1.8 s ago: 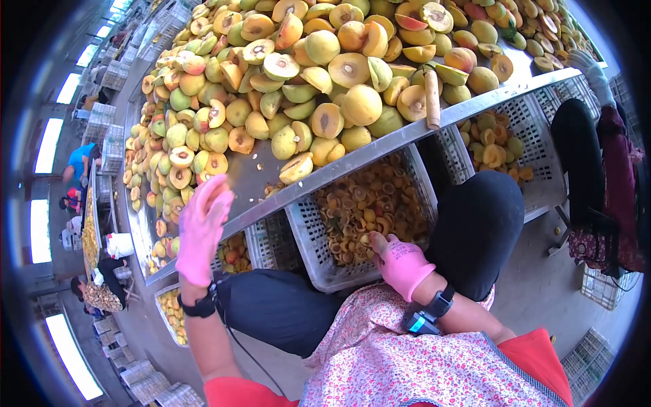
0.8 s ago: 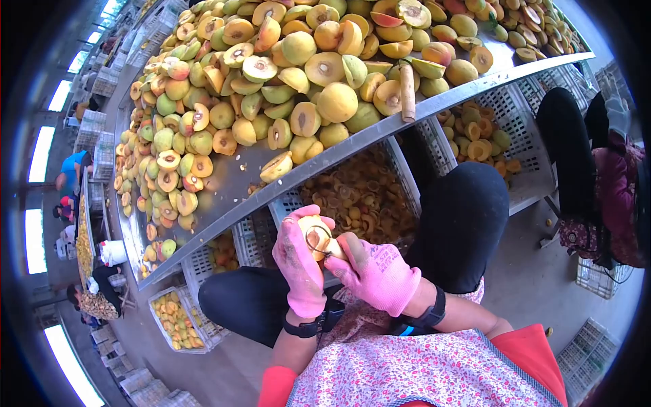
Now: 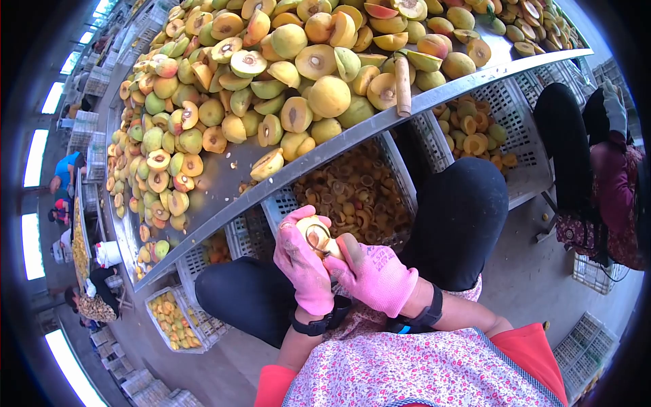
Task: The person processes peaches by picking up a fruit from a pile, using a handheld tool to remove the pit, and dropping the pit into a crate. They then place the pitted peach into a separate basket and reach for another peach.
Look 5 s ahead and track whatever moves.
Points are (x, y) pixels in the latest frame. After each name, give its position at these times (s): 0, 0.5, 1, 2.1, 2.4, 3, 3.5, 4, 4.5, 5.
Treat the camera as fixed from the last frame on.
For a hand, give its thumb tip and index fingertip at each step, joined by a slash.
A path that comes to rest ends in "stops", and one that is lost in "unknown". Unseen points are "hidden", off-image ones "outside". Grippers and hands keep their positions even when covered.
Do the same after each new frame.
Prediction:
wooden-handled loop pitting tool: (331, 246) (328, 252) (321, 249) (330, 256) (328, 258) (334, 270) (367, 234) (357, 239) (350, 241) (331, 249)
yellow peach half: (312, 233) (310, 238) (304, 236) (317, 236) (318, 245) (319, 249) (285, 238) hidden hidden hidden
yellow peach half: (267, 164) (267, 164) (267, 164) (267, 164) (267, 164) (267, 164) (267, 164) (267, 164) (259, 160) (308, 239)
left hand: (282, 225)/(309, 213) (283, 230)/(304, 217) (273, 234)/(298, 217) (293, 223)/(316, 217) (291, 228)/(325, 227) (287, 226)/(334, 231) (231, 223)/(284, 210) (179, 231)/(173, 221) (267, 161)/(253, 154) (270, 231)/(304, 209)
right hand: (328, 264)/(343, 252) (324, 270)/(338, 258) (320, 267)/(332, 256) (325, 267)/(332, 263) (333, 261)/(337, 284) (339, 261)/(348, 290) (364, 241)/(349, 254) (357, 251)/(367, 241) (350, 250)/(359, 244) (327, 266)/(338, 253)

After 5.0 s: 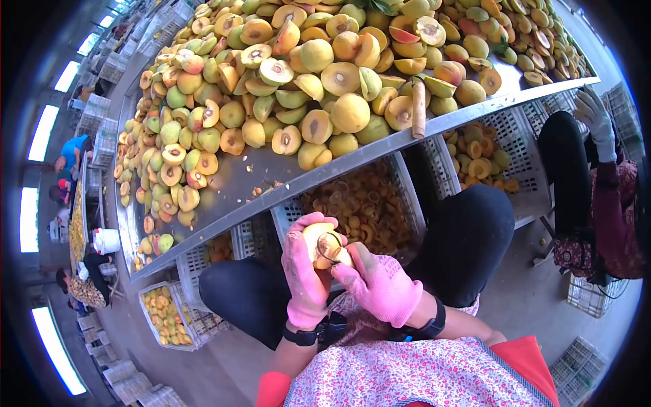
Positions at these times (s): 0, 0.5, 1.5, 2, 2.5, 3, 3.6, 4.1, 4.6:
wooden-handled loop pitting tool: (342, 256) (334, 263) (337, 262) (334, 263) (326, 281) (330, 278) (329, 278) (321, 279) (327, 293)
yellow peach half: (321, 244) (318, 247) (319, 244) (325, 246) (325, 267) (331, 266) (328, 266) (317, 264) (307, 250)
left hand: (287, 233)/(319, 217) (285, 249)/(310, 226) (289, 249)/(307, 220) (306, 250)/(316, 230) (296, 238)/(332, 255) (320, 234)/(340, 263) (327, 237)/(341, 263) (291, 241)/(318, 244) (282, 225)/(307, 227)
right hand: (337, 272)/(347, 260) (329, 276)/(341, 267) (337, 271)/(327, 269) (332, 271)/(332, 277) (331, 285)/(339, 306) (334, 282)/(343, 304) (333, 281)/(344, 304) (327, 280)/(336, 302) (334, 297)/(341, 314)

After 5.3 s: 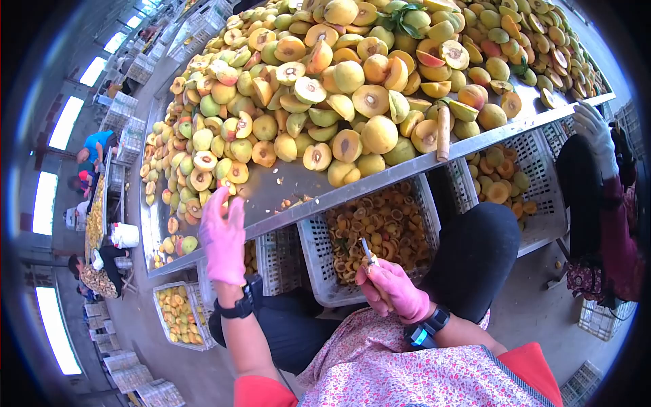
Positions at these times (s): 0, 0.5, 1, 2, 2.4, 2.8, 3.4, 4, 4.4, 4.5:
wooden-handled loop pitting tool: (372, 261) (369, 260) (354, 271) (366, 297) (370, 293) (372, 309) (371, 282) (370, 255) (360, 263) (362, 260)
yellow peach half: (286, 148) (279, 177) (340, 259) (354, 275) (356, 270) (354, 258) hidden hidden hidden hidden
yellow peach half: (317, 157) (317, 157) (317, 157) (317, 157) (317, 157) (317, 157) (317, 157) (321, 202) (340, 237) (338, 244)
peach pit with flesh: hidden hidden hidden hidden (356, 280) (354, 298) hidden hidden hidden hidden
left hand: (239, 206)/(224, 192) (269, 162)/(287, 155) (314, 246)/(336, 234) (338, 281)/(354, 254) (323, 264)/(362, 250) (314, 242)/(355, 236) (292, 178)/(281, 158) (314, 188)/(330, 182) (311, 231)/(332, 215) (311, 235)/(329, 222)
right hand: (372, 266)/(362, 280) (370, 270)/(363, 275) (350, 284)/(360, 282) (373, 288)/(380, 318) (378, 280)/(383, 313) (382, 291)/(387, 326) (382, 300)/(385, 284) (366, 268)/(375, 256) (355, 278)/(370, 271) (355, 276)/(372, 271)

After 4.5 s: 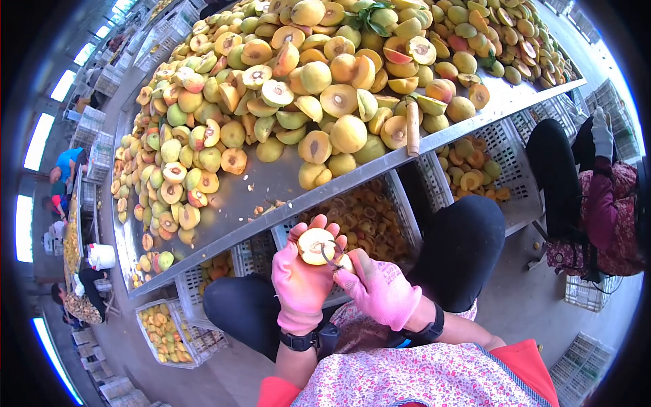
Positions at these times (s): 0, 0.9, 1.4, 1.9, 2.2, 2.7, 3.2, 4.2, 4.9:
wooden-handled loop pitting tool: (342, 260) (343, 274) (334, 299) (341, 312) (351, 287) (362, 255) (360, 239) (331, 256) (332, 261)
yellow peach half: (316, 246) (329, 263) (323, 287) (321, 277) hidden hidden hidden hidden hidden
yellow-orange peach half: (314, 147) (314, 147) (314, 147) (314, 147) (314, 147) (318, 147) (315, 207) (321, 240) (321, 247)
left hand: (288, 240)/(305, 225) (304, 231)/(340, 235) (290, 261)/(326, 275) (286, 244)/(314, 262) (165, 272)/(174, 262) (325, 155)/(316, 132) (298, 182)/(327, 186) (286, 214)/(326, 221) (289, 229)/(323, 224)
right hand: (337, 277)/(352, 270) (342, 286)/(353, 279) (338, 306)/(346, 319) (348, 313)/(352, 333) (362, 283)/(371, 268) (360, 266)/(369, 256) (358, 257)/(367, 238) (329, 271)/(344, 263) (329, 276)/(341, 266)

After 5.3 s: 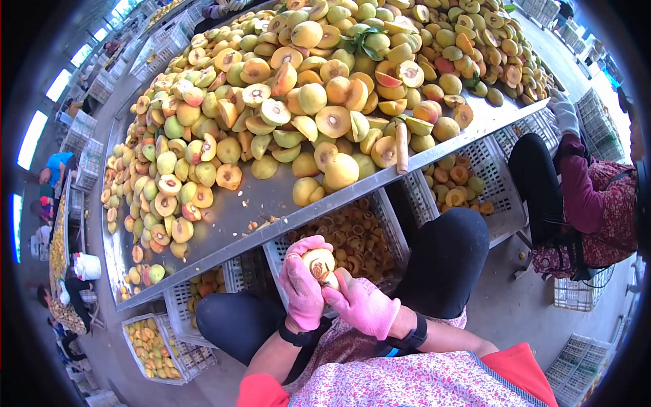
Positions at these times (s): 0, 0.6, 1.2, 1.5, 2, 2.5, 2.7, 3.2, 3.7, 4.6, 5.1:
wooden-handled loop pitting tool: (330, 279) (330, 269) (331, 268) (333, 271) (334, 277) (341, 269) (345, 271) (333, 286) (333, 289) (326, 298) (326, 312)
yellow-orange peach half: (318, 265) (308, 248) (319, 251) (322, 255) (326, 262) (322, 264) (316, 257) (320, 279) (324, 278) (319, 286) (319, 301)
left hand: (288, 256)/(315, 243) (278, 248)/(302, 222) (303, 257)/(313, 229) (301, 248)/(321, 236) (307, 245)/(331, 246) (302, 234)/(331, 244) (294, 247)/(320, 234) (295, 265)/(318, 258) (303, 268)/(324, 262) (298, 284)/(323, 274) (297, 285)/(325, 293)
right hand: (325, 292)/(335, 286) (327, 285)/(336, 274) (329, 280)/(339, 278) (329, 283)/(341, 279) (331, 291)/(341, 287) (343, 284)/(350, 267) (343, 287)/(346, 265) (328, 299)/(342, 287) (328, 301)/(339, 294) (324, 305)/(335, 320) (329, 312)/(338, 332)

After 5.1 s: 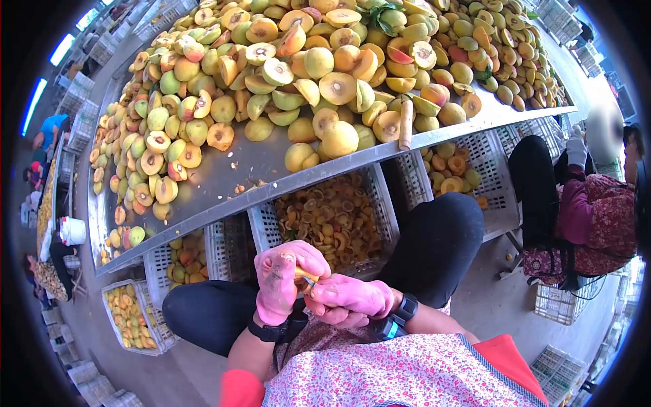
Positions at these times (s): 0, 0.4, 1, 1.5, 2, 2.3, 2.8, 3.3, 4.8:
wooden-handled loop pitting tool: (309, 288) (335, 280) (331, 259) (336, 254) (341, 238) (329, 252) (326, 245) (323, 252) (321, 264)
yellow-orange peach half: (304, 275) (288, 250) hidden hidden hidden hidden hidden hidden hidden
large round yellow peach half: (340, 139) (340, 139) (340, 139) (320, 130) (316, 227) (308, 228) (309, 228) (311, 234) hidden
left hand: (281, 253)/(310, 267) (245, 227)/(286, 227) (253, 192)/(259, 162) (324, 141)/(340, 117) (301, 215)/(321, 199) (299, 224)/(307, 200) (299, 228)/(303, 202) (302, 235)/(308, 209) (291, 159)/(273, 151)
right hand: (313, 288)/(321, 310) (338, 283)/(329, 301) (323, 274)/(334, 268) (334, 267)/(342, 261) (336, 253)/(346, 244) (325, 268)/(334, 258) (321, 261)/(335, 253) (322, 265)/(329, 260) (320, 276)/(326, 266)

